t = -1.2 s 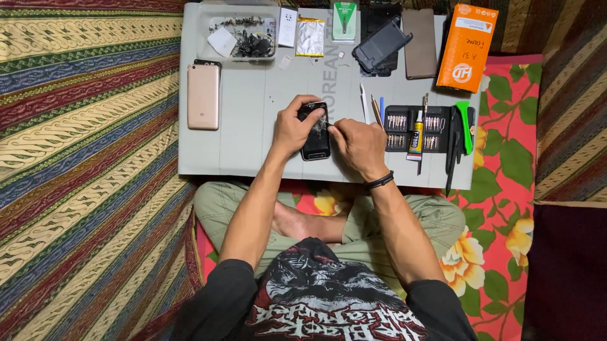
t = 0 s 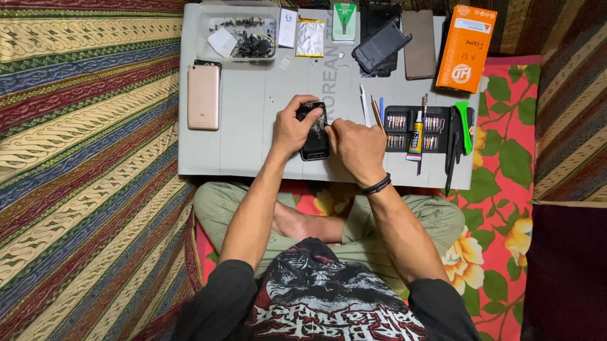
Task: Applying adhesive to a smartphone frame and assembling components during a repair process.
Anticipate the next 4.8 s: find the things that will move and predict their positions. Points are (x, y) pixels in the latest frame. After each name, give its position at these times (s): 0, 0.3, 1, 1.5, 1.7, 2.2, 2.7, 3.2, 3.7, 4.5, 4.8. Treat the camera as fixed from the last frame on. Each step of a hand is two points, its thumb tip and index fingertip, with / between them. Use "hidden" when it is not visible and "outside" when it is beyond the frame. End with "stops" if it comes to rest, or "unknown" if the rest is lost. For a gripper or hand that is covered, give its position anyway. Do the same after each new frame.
right hand: (331, 126)/(339, 135) (334, 128)/(339, 133) (333, 126)/(338, 129) (334, 121)/(337, 127) (334, 122)/(336, 126) (337, 123)/(337, 127) (336, 123)/(337, 125) (334, 121)/(336, 123) stops

